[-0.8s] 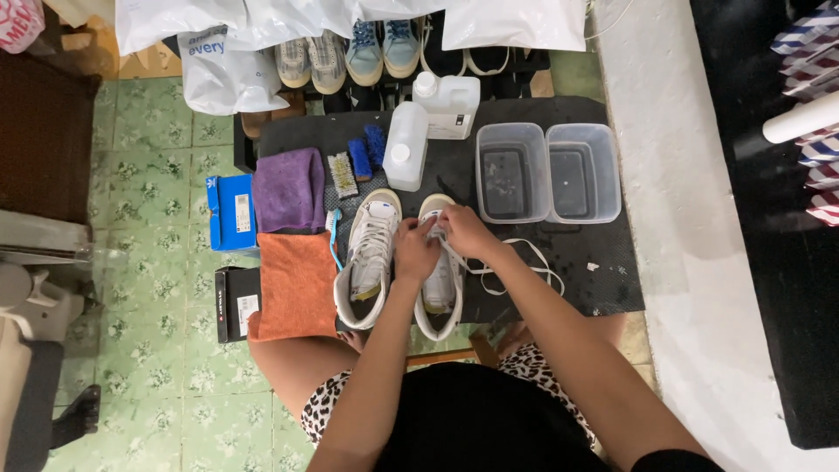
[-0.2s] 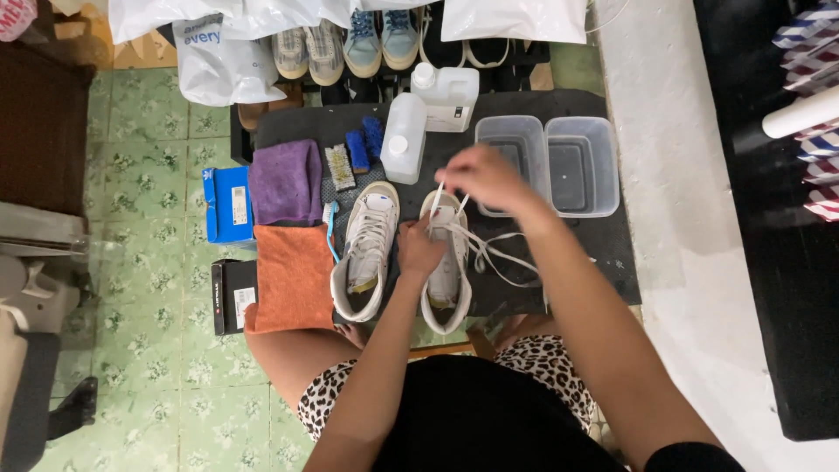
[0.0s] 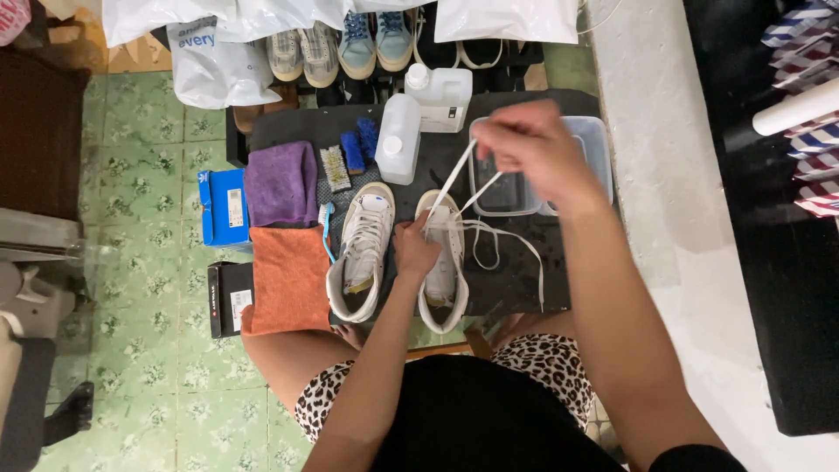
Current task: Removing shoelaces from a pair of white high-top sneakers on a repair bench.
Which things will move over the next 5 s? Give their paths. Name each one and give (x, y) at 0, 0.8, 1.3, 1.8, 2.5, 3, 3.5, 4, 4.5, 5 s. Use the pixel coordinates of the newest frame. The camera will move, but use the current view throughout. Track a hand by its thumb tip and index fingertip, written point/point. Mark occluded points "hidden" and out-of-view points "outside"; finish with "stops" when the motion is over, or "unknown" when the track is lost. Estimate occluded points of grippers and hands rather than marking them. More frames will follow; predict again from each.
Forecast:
white shoelace: (469, 223) (470, 196) (471, 162) (500, 165) (374, 138) (423, 170) (454, 114) (462, 172) (512, 168) (546, 190)
white high-top sneaker: (442, 265) (442, 263) (441, 277) (441, 277) (447, 275) (434, 277) (437, 263) (451, 281) stops
left hand: (429, 246)/(427, 214) (428, 244)/(433, 212) (482, 221)/(484, 229) (459, 261)/(487, 272) (442, 178)/(446, 174) (464, 244)/(440, 197) (449, 234)/(434, 200) (479, 202)/(454, 137) (518, 175)/(546, 184) (434, 213)/(441, 209)

